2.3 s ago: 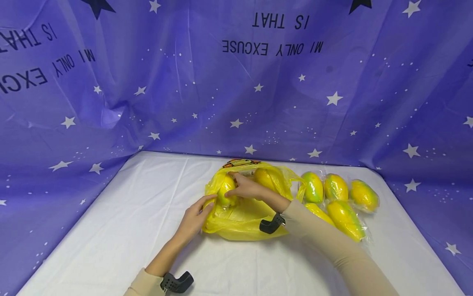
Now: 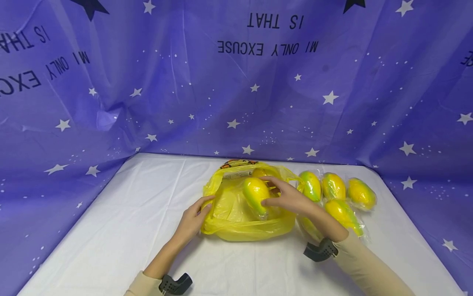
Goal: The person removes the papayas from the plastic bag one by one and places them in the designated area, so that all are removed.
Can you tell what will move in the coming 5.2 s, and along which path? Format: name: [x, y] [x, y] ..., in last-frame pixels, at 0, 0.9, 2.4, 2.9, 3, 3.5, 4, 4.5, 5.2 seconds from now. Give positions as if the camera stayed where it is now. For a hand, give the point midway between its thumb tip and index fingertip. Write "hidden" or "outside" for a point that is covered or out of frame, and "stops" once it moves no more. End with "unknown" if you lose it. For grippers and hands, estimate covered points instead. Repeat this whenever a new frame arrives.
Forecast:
yellow-green papaya in clear wrap: [256, 196] [275, 196] [321, 197] [339, 198] [342, 198] [356, 197] [369, 196] [372, 204] [365, 211]
right hand: [259, 191] [278, 191] [328, 192] [346, 193] [349, 193] [365, 193] [380, 191] [378, 199] [371, 207]

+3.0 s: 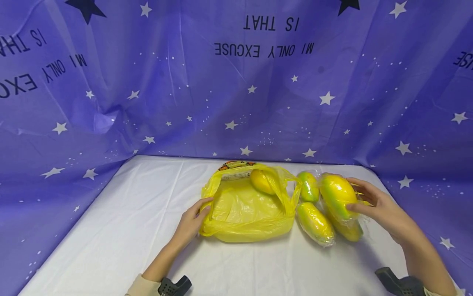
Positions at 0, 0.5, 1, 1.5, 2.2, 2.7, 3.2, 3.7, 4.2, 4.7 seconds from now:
yellow-green papaya in clear wrap: [339, 197] [354, 196] [366, 196] [369, 203] [363, 211] [364, 212] [365, 214] [365, 216] stops
right hand: [346, 192] [363, 192] [377, 190] [376, 199] [368, 207] [369, 209] [370, 209] [372, 212] [373, 208] [363, 192]

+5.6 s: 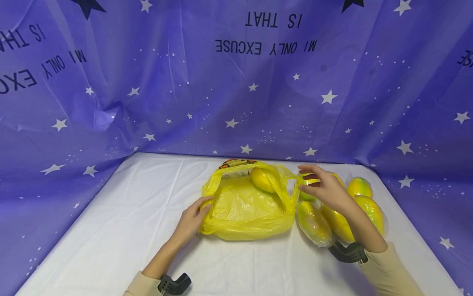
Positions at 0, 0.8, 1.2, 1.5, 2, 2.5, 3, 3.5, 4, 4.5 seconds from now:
right hand: [298, 177] [266, 178] [263, 180] [263, 180] [263, 180] [260, 180] [258, 182] [260, 185] [264, 184] [271, 182]

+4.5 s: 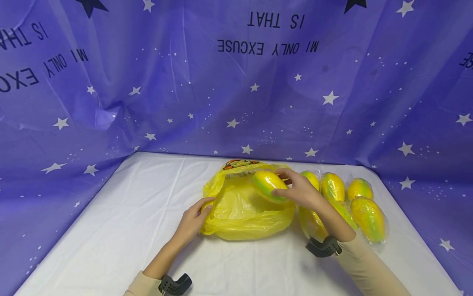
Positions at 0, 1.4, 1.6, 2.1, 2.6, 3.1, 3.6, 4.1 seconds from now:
yellow-green papaya in clear wrap: [271, 187] [322, 185] [333, 186] [353, 187] [370, 189] [386, 193] [393, 198] [393, 204]
right hand: [273, 182] [326, 180] [337, 182] [360, 184] [378, 184] [395, 188] [403, 193] [404, 198]

